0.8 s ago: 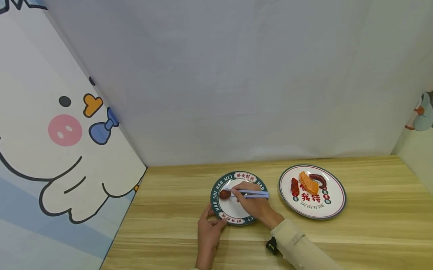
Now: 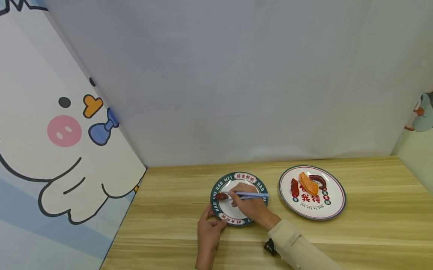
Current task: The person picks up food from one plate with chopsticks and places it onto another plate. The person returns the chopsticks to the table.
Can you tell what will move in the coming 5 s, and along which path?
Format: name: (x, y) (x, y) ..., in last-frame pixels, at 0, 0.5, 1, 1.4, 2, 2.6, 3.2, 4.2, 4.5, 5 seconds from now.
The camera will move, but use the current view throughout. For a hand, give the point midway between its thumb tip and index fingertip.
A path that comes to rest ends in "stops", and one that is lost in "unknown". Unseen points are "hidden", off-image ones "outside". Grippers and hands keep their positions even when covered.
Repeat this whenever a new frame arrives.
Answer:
light blue chopsticks: (248, 195) (247, 193) (252, 193) (255, 192) (265, 191) (272, 192) (277, 191) (289, 192) (292, 192) (297, 191)
brown chicken wing piece: (222, 197) (220, 198) (221, 198) (223, 198) (230, 194) (235, 191) (240, 190) (249, 188) (252, 188) (256, 186)
right hand: (225, 190) (227, 187) (233, 186) (236, 185) (244, 183) (250, 181) (255, 181) (264, 180) (267, 180) (272, 179)

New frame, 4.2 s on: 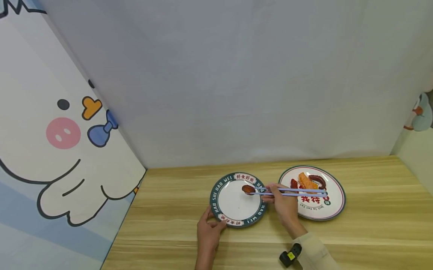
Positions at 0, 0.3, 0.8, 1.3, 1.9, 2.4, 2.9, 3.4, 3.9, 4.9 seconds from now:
light blue chopsticks: (288, 192) (292, 192) (297, 192) (305, 192) (316, 192) (325, 192) (329, 195) (339, 196) (347, 198) (355, 203)
brown chicken wing piece: (248, 189) (251, 188) (255, 186) (262, 185) (273, 183) (280, 182) (285, 183) (293, 183) (297, 184) (305, 189)
right hand: (263, 181) (267, 180) (271, 179) (277, 178) (288, 177) (296, 176) (303, 178) (311, 178) (316, 180) (323, 182)

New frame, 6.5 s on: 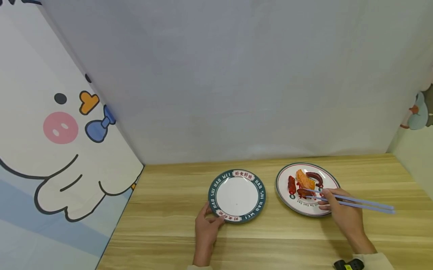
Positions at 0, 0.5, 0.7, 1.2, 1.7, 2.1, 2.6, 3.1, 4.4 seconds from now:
light blue chopsticks: (348, 201) (346, 202) (346, 203) (348, 204) (350, 207) (355, 208) (360, 209) (365, 210) (320, 218)
right hand: (314, 186) (312, 188) (312, 188) (312, 190) (312, 192) (317, 194) (322, 194) (323, 193) (287, 202)

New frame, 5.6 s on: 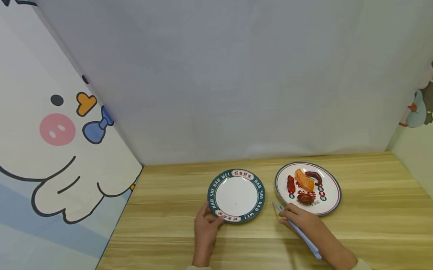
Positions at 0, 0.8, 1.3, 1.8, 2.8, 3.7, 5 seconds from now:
light blue chopsticks: (296, 229) (291, 233) (286, 235) (283, 236) (279, 236) stops
right hand: (273, 213) (268, 216) (268, 223) (271, 225) (269, 228) stops

